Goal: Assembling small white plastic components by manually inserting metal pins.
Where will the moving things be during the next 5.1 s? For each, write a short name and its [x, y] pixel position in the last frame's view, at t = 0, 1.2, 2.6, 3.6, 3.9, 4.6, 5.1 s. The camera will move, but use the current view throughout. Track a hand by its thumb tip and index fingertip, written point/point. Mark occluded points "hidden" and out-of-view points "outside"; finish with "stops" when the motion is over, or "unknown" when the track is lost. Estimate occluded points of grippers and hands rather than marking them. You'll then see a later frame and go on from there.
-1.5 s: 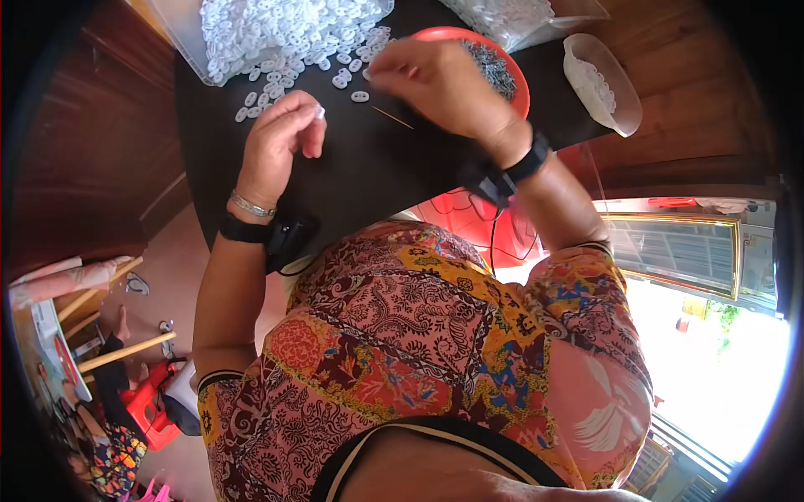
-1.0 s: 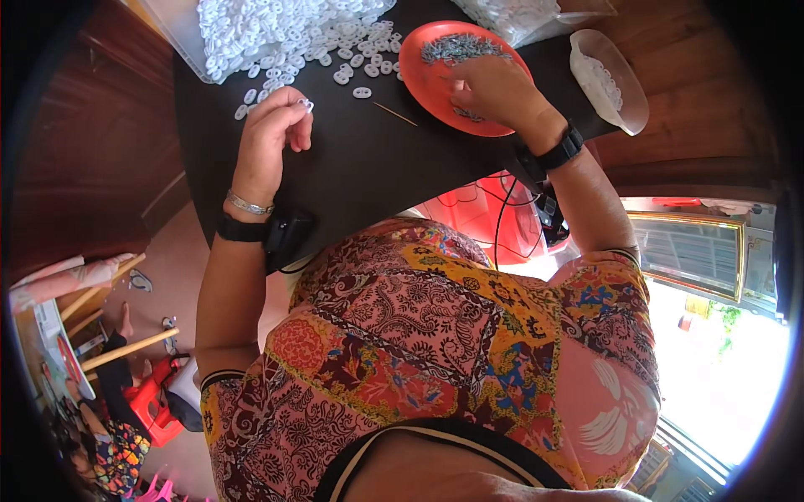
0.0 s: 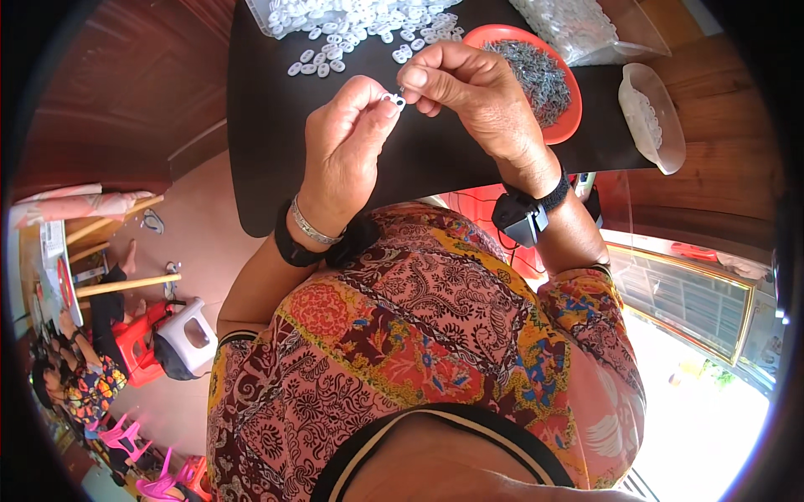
small white two-hole plastic insert: [396, 100] [378, 115] [380, 127] [368, 126] [371, 127] [332, 120] [310, 133]
small metal pin: [401, 90] [382, 105] [376, 121] [363, 120] [354, 116] [332, 110] [310, 122]
left hand: [390, 105]/[394, 115] [373, 120]/[372, 132] [373, 131]/[371, 140] [363, 128]/[366, 139] [366, 129]/[367, 142] [330, 123]/[338, 136] [304, 131]/[314, 147]
right hand: [412, 73]/[402, 81] [400, 83]/[384, 93] [380, 111]/[385, 124] [376, 106]/[363, 104] [371, 112]/[373, 122] [365, 73]/[374, 76] [356, 47]/[348, 43]

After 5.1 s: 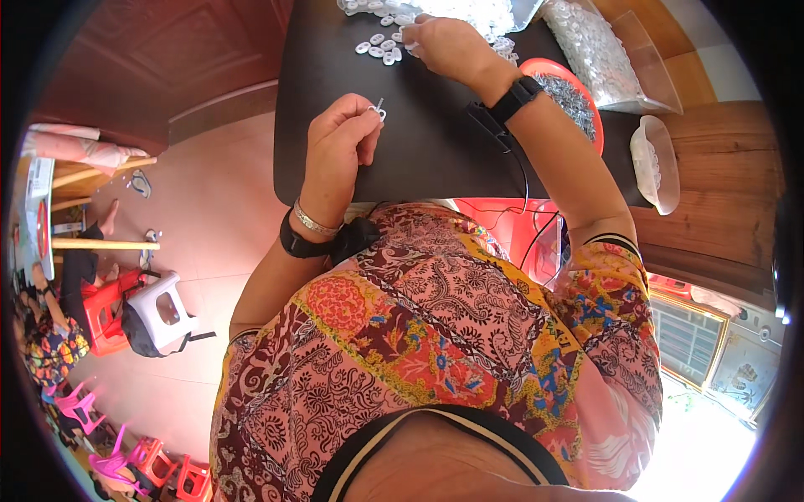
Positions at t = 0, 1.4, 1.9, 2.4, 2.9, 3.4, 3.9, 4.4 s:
small white two-hole plastic insert: [378, 113] [434, 107] [446, 118] [447, 128] [444, 130] [448, 131] [445, 135] hidden
white oval plastic shell: hidden [441, 96] [450, 107] [451, 120] [447, 121] [450, 127] [446, 132] [643, 30]
left hand: [373, 110]/[378, 129] [434, 105]/[424, 123] [440, 112]/[430, 132] [440, 105]/[433, 130] [435, 113]/[435, 131] [441, 114]/[434, 140] [430, 118]/[431, 145] [400, 107]/[407, 128]
right hand: [417, 46]/[409, 40] [448, 115]/[436, 89] [445, 136]/[444, 99] [444, 140]/[448, 110] [438, 142]/[446, 108] [440, 144]/[448, 118] [436, 145]/[439, 125] [651, 37]/[652, 21]

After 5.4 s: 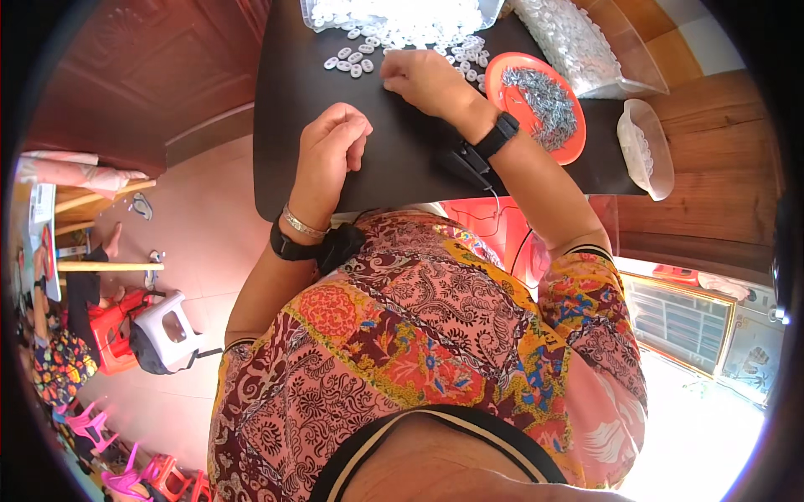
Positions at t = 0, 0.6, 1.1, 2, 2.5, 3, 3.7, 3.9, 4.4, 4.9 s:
small white two-hole plastic insert: hidden [409, 143] [404, 141] [400, 108] [413, 110] [414, 114] [378, 121] [344, 121] [354, 121] [352, 101]
white oval plastic shell: [330, 63] [330, 63] [330, 63] [330, 63] [330, 63] [330, 63] [330, 63] [330, 63] [342, 68] [354, 73]
small metal pin: hidden hidden hidden hidden hidden [413, 108] [380, 114] [349, 111] [358, 113] [352, 91]
left hand: [361, 116]/[368, 135] [400, 143]/[402, 157] [392, 139]/[396, 158] [389, 106]/[395, 129] [400, 110]/[407, 126] [404, 115]/[403, 133] [373, 122]/[379, 139] [345, 120]/[354, 137] [352, 120]/[360, 138] [345, 103]/[363, 114]
right hand: [388, 80]/[389, 75] [406, 141]/[401, 138] [490, 84]/[492, 81] [506, 75]/[504, 71] [423, 90]/[417, 98] [417, 99]/[411, 108] [390, 105]/[390, 107] [370, 50]/[374, 48] [351, 60]/[349, 55] [359, 59]/[345, 59]

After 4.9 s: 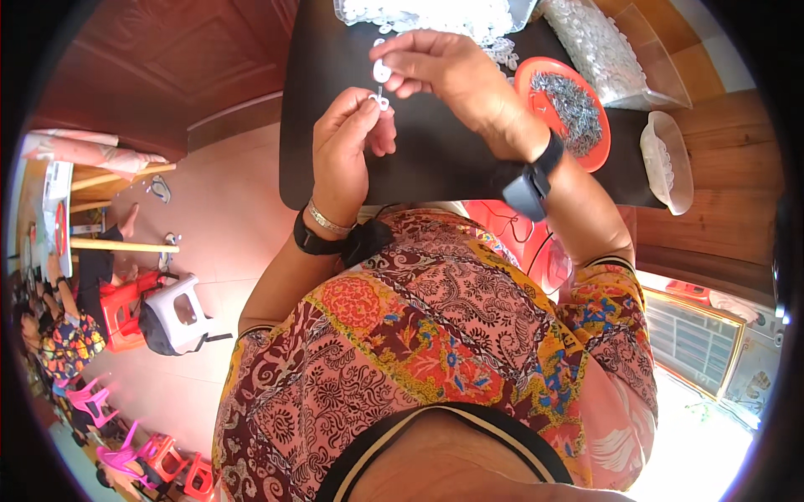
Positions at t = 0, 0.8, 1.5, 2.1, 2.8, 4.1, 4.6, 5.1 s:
small white two-hole plastic insert: [379, 102] [406, 111] [412, 109] [417, 120] [418, 130] [432, 135] [435, 140] [436, 142]
white oval plastic shell: [382, 72] [419, 97] [422, 101] [427, 102] [426, 108] [434, 125] [435, 132] [434, 139]
small metal pin: [379, 90] [408, 102] [414, 99] [420, 111] [423, 120] hidden hidden hidden
left hand: [372, 103]/[390, 115] [394, 107]/[408, 119] [401, 107]/[416, 122] [411, 118]/[410, 138] [413, 128]/[404, 145] [429, 122]/[433, 143] [426, 123]/[424, 149] [426, 131]/[420, 158]
right hand: [388, 58]/[373, 57] [438, 92]/[422, 88] [432, 101]/[421, 90] [443, 100]/[429, 92] [441, 109]/[430, 100] [437, 147]/[435, 118] [430, 152]/[433, 120] [432, 155]/[433, 131]

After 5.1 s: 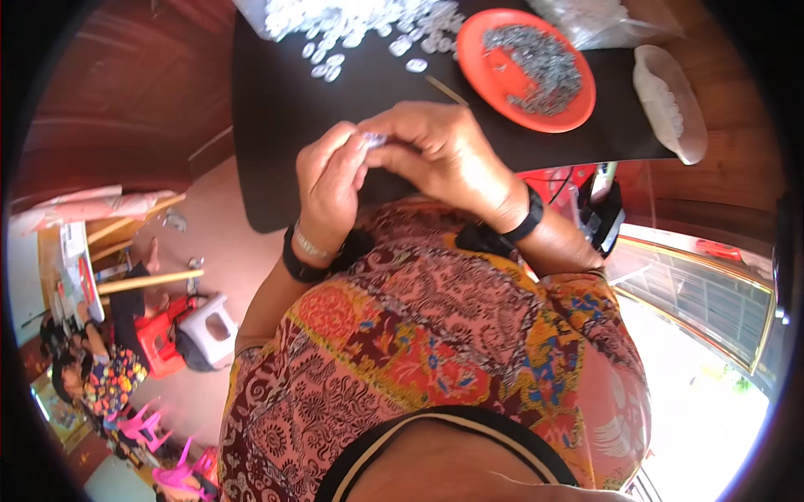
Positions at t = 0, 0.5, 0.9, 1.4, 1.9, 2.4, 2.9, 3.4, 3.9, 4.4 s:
white oval plastic shell: [373, 138] [383, 117] hidden hidden hidden hidden hidden hidden hidden hidden
small white two-hole plastic insert: hidden hidden hidden hidden hidden [379, 111] [366, 118] [381, 151] [374, 148] [368, 144]
left hand: [358, 134]/[364, 161] [350, 135]/[364, 161] [327, 134]/[343, 155] [331, 136]/[345, 156] [340, 129]/[352, 148] [359, 110]/[386, 126] [356, 114]/[367, 125] [383, 153]/[381, 164] unknown
right hand: [371, 156]/[365, 133] [395, 120]/[387, 100] outside [379, 29]/[372, 24] [397, 31]/[392, 26] [393, 107]/[380, 106] [381, 126]/[379, 121] [402, 146]/[402, 138] [492, 59]/[487, 54] [509, 38]/[509, 32]

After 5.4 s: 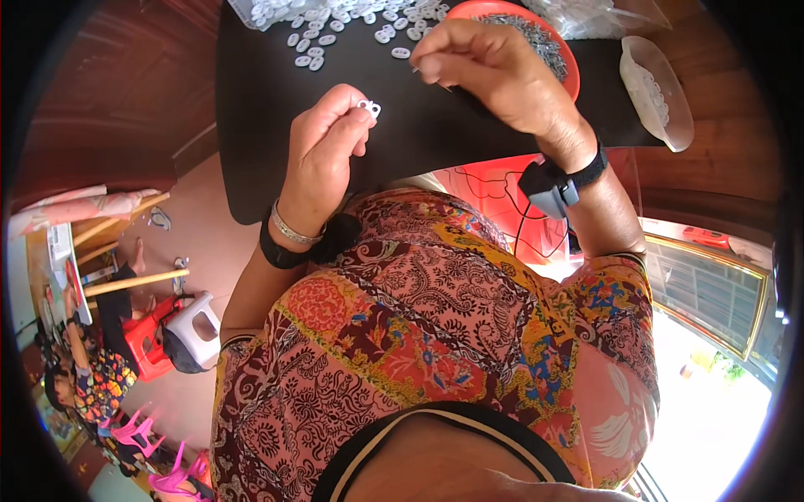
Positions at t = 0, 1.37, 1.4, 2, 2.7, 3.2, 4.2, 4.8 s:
small white two-hole plastic insert: [369, 109] [370, 138] [367, 138] [342, 123] [342, 121] [332, 121] [353, 108] [351, 98]
small metal pin: [416, 69] hidden hidden [343, 113] [345, 111] [334, 111] [356, 100] hidden
white oval plastic shell: [317, 63] [317, 63] [317, 63] [317, 63] [325, 62] [330, 69] [348, 95] [343, 86]
left hand: [364, 108]/[369, 127] [364, 132]/[368, 144] [361, 133]/[366, 146] [336, 124]/[348, 138] [336, 124]/[349, 139] [328, 123]/[339, 137] [345, 107]/[355, 127] [350, 99]/[361, 115]
right hand: [430, 61]/[419, 64] [379, 128]/[379, 126] [377, 127]/[376, 125] [358, 27]/[358, 24] [353, 52]/[344, 39] [353, 45]/[352, 38] [368, 83]/[369, 90] [364, 96]/[355, 83]

